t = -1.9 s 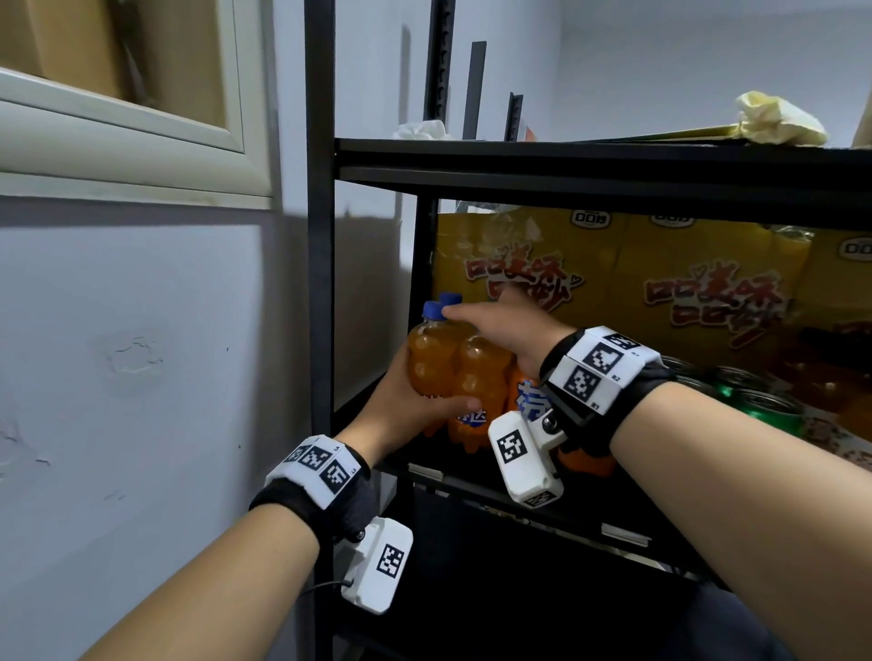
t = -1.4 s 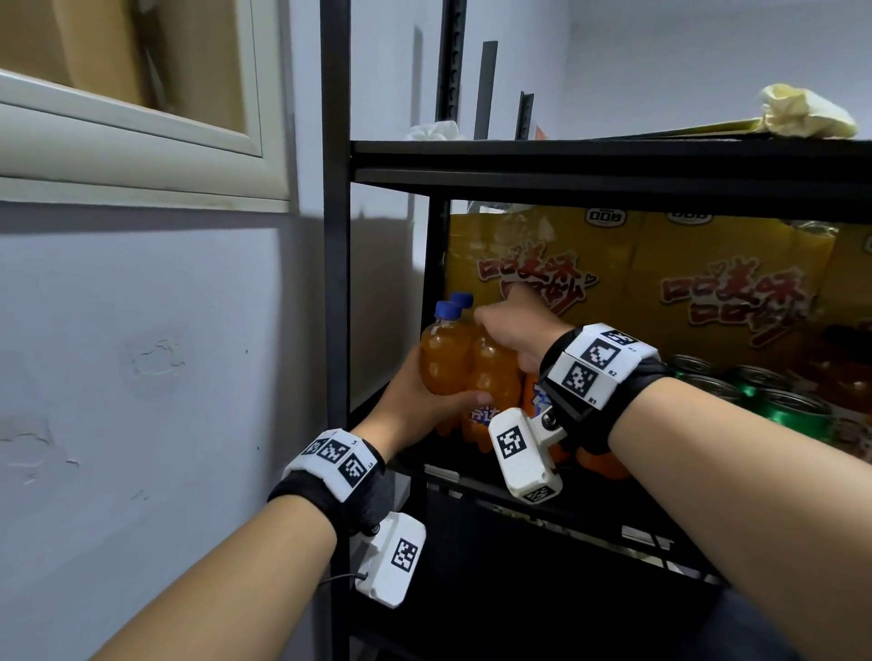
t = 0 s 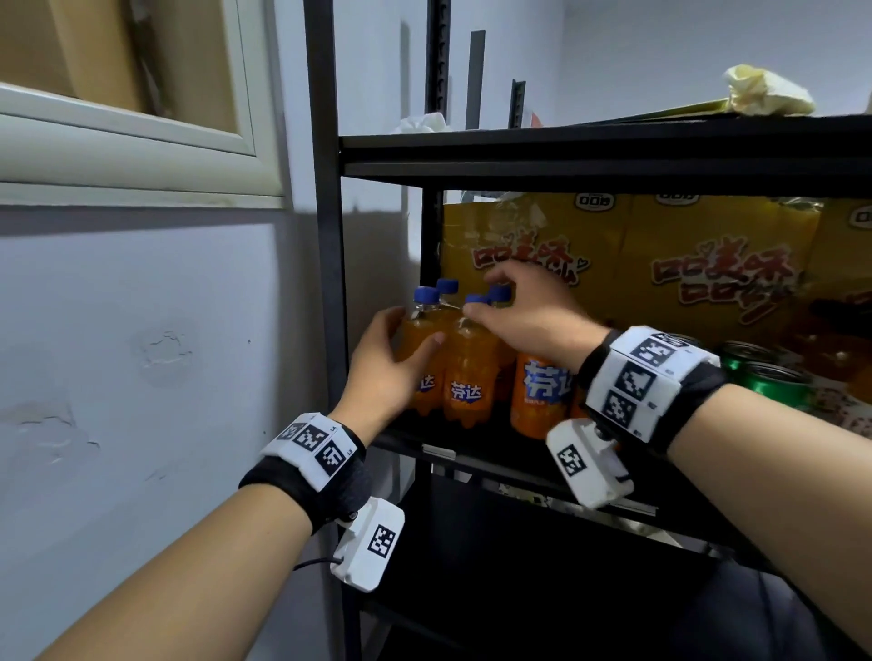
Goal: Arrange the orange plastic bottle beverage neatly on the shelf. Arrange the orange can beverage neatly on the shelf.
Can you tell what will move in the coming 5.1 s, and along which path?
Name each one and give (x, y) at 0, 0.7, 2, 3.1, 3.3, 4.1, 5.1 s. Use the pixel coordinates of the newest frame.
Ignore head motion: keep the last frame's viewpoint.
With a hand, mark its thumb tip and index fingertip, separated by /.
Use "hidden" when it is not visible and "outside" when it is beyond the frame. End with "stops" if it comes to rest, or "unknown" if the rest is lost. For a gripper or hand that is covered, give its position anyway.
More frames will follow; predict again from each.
orange Fanta plastic bottle with blue cap: (471, 365) (487, 348) stops
orange Fanta can: (542, 395) (549, 385) (552, 399) (560, 403) (562, 403) (553, 420) (565, 422)
left hand: (440, 336)/(404, 308) (552, 410)/(530, 362) (544, 383)/(526, 372) (555, 383)/(549, 376) (563, 384)/(533, 363) (567, 397)/(550, 391) (566, 392)/(558, 384)
right hand: (463, 303)/(481, 274) (568, 408)/(576, 401) (574, 431)/(572, 402) (610, 423)/(576, 395) (607, 432)/(569, 402) (592, 444)/(571, 402) (602, 449)/(579, 410)

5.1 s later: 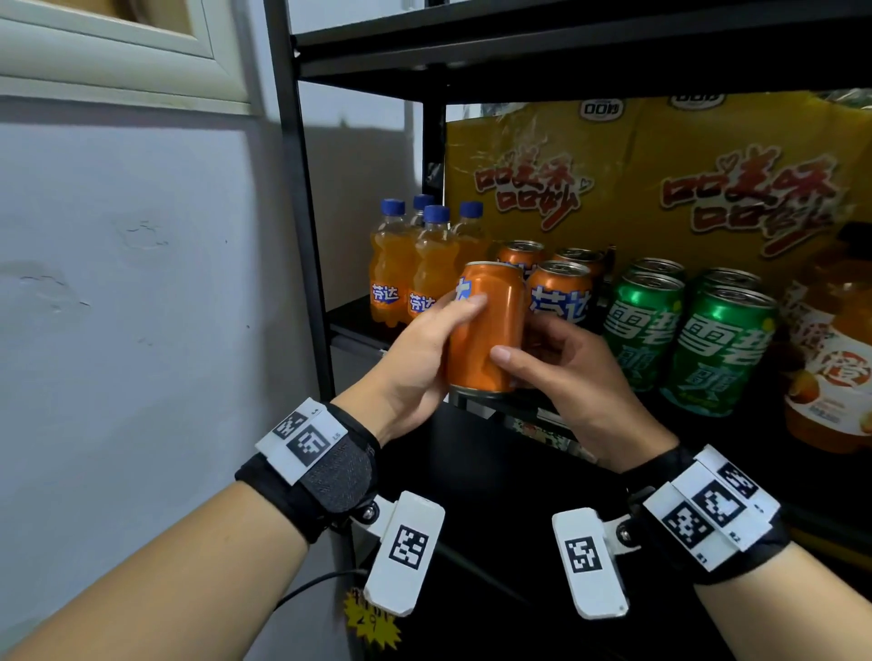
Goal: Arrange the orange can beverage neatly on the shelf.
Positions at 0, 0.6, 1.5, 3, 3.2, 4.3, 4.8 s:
orange Fanta can: (486, 328) (485, 331) (490, 322) (481, 298) (469, 307) (502, 286) (484, 285)
orange Fanta can: (560, 297) (560, 297) (560, 297) (560, 297) (560, 297) (548, 314) (546, 312)
left hand: (483, 296)/(494, 295) (463, 314)/(459, 292) (467, 277)/(488, 320) (491, 319)/(475, 238) (483, 294)/(470, 242) (503, 287)/(520, 247) (539, 316)/(543, 266)
right hand: (499, 348)/(501, 317) (492, 352)/(495, 315) (515, 269)/(491, 316) (457, 337)/(498, 265) (447, 323)/(474, 267) (528, 304)/(550, 258) (519, 285)/(557, 227)

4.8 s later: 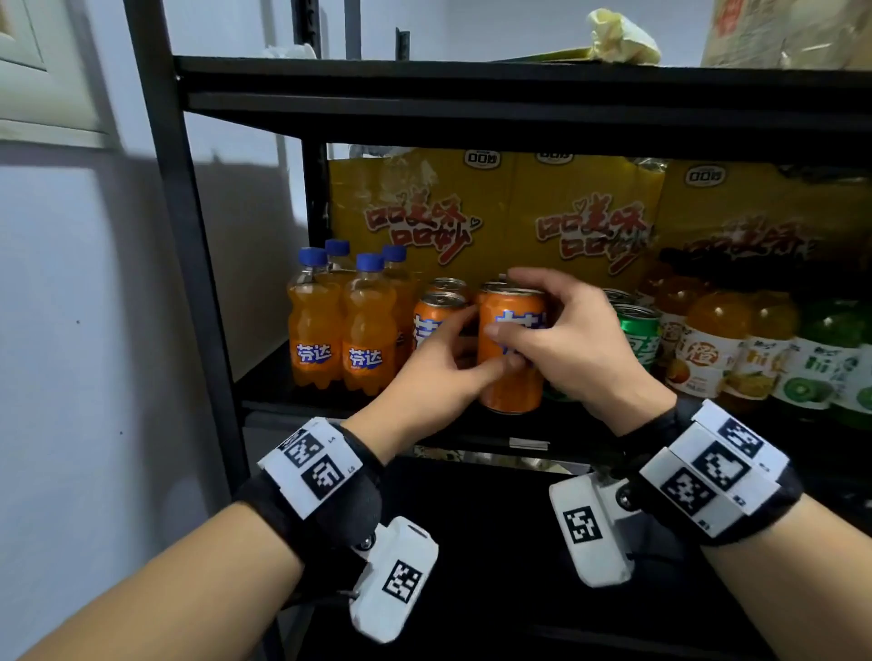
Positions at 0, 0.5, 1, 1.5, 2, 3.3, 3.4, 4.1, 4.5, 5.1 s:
orange Fanta can: (511, 349) (507, 348) (511, 348) (507, 357) (508, 355) (511, 352) (511, 354) (509, 367) (531, 355) (521, 348)
left hand: (514, 355)/(497, 306) (530, 367)/(506, 318) (520, 367)/(502, 326) (522, 382)/(500, 330) (518, 382)/(498, 327) (534, 385)/(503, 321) (524, 382)/(516, 335) (509, 311)/(515, 373) (521, 376)/(505, 319) (519, 391)/(500, 314)
right hand: (486, 328)/(504, 270) (499, 329)/(530, 296) (518, 338)/(532, 300) (510, 346)/(527, 308) (497, 350)/(526, 310) (505, 346)/(521, 318) (517, 343)/(518, 319) (522, 309)/(516, 382) (515, 336)/(521, 310) (492, 386)/(529, 305)

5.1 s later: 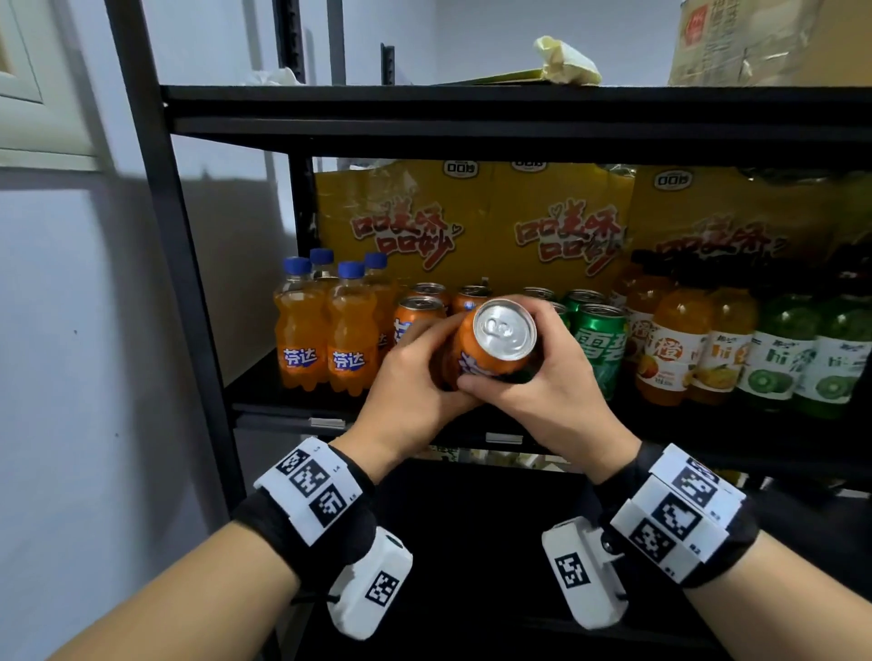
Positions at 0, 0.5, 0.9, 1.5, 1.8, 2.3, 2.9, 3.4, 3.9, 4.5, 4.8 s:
orange Fanta can: (417, 322) (418, 326) (420, 336) hidden hidden hidden hidden hidden hidden (424, 342) (424, 342)
orange Fanta can: (490, 346) (477, 345) (472, 360) (475, 346) stops
orange Fanta can: (471, 297) (471, 297) (471, 297) (471, 297) (479, 274) (495, 230) (468, 308) (460, 332) (464, 339) (447, 345) (463, 361)
left hand: (489, 387)/(471, 315) (449, 349)/(443, 339) (473, 370)/(454, 295) (485, 369)/(458, 300) (482, 367)/(456, 300) (490, 314)/(451, 268) (488, 313)/(457, 270) (474, 336)/(458, 303) (478, 346)/(464, 307) (478, 382)/(435, 310) (485, 412)/(440, 336)
right hand: (463, 382)/(494, 306) (450, 335)/(465, 304) (456, 341)/(458, 302) (455, 279)/(470, 285) (457, 300)/(468, 304) (498, 166)/(516, 174) (465, 272)/(486, 254) (455, 314)/(472, 296) (463, 316)/(476, 299) (451, 389)/(448, 304) (423, 396)/(475, 323)

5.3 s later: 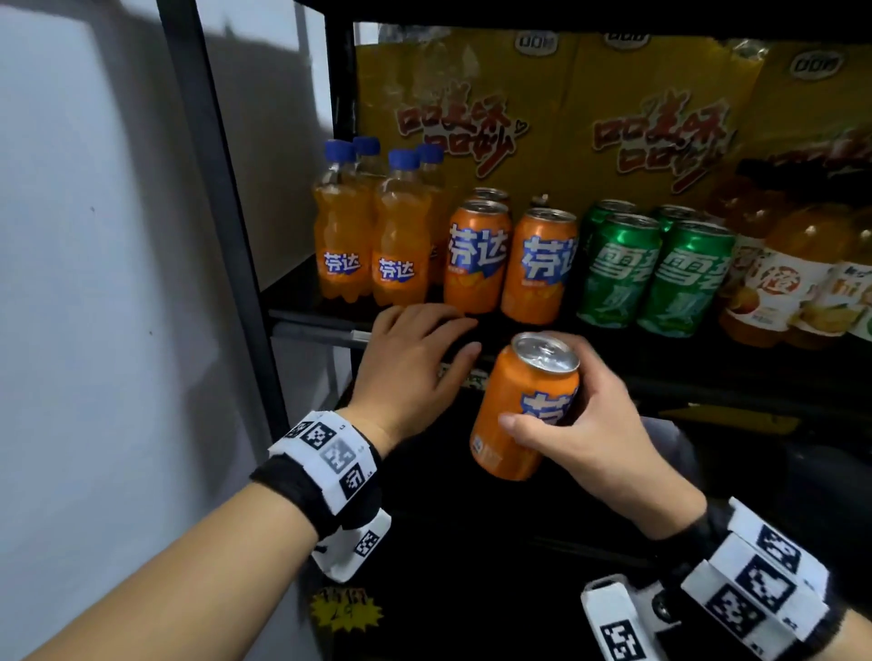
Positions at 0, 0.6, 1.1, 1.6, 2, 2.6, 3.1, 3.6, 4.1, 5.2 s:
orange Fanta can: (525, 406) (507, 466) (500, 464) stops
orange Fanta can: (488, 196) (488, 196) (488, 196) (488, 196) (488, 196) (504, 154) (520, 111) (552, 187) (530, 218) (525, 228)
left hand: (471, 344)/(469, 324) (476, 339)/(464, 327) (477, 339)/(465, 329) (476, 333)/(465, 326) (518, 264)/(507, 215) (539, 275)/(526, 219) (540, 220)/(511, 157) (575, 223)/(551, 142) (549, 232)/(530, 180) (544, 259)/(509, 197)
right hand: (499, 423)/(524, 346) (486, 481)/(509, 433) (479, 478)/(502, 431) (495, 423)/(501, 414) (521, 136)/(536, 153) (459, 206)/(468, 206) (503, 50)/(529, 39) (547, 85)/(550, 115) (522, 186)/(544, 163) (506, 217)/(538, 177)

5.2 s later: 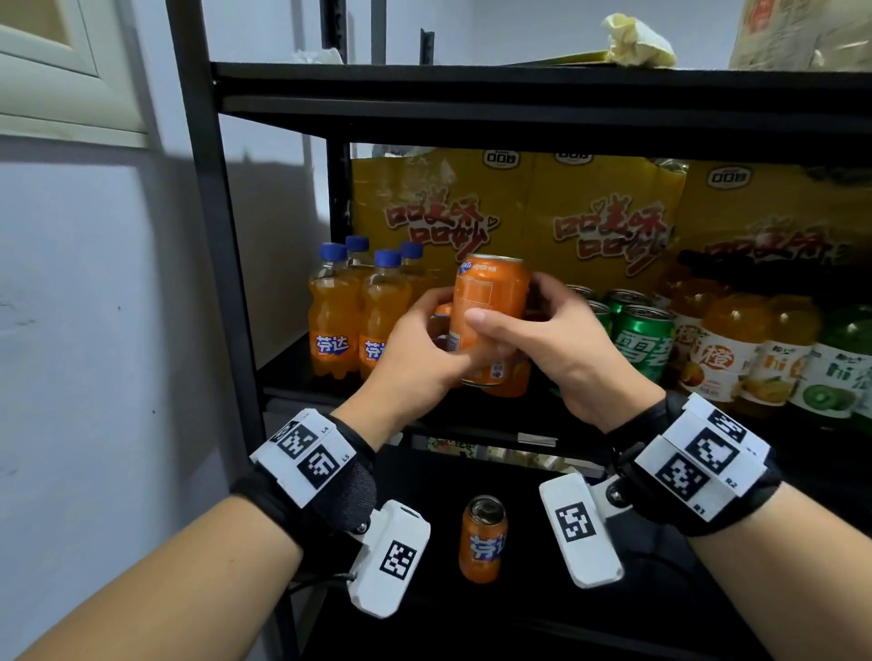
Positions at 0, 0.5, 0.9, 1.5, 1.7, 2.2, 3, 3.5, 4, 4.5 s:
orange Fanta can: (488, 319) (487, 327) (486, 328) (497, 325) (485, 332) (486, 322) (482, 317) (488, 303) (493, 325) (504, 279)
left hand: (504, 345)/(474, 293) (510, 353)/(475, 298) (499, 340)/(474, 296) (511, 346)/(475, 286) (502, 352)/(485, 304) (493, 354)/(482, 314) (459, 257)/(503, 321) (494, 319)/(479, 296) (493, 343)/(477, 271) (512, 331)/(475, 244)
right hand: (468, 313)/(500, 274) (475, 318)/(492, 286) (477, 313)/(498, 282) (490, 309)/(502, 291) (484, 314)/(502, 294) (475, 306)/(499, 275) (500, 250)/(491, 319) (472, 295)/(483, 284) (473, 363)/(490, 282) (496, 292)/(520, 199)

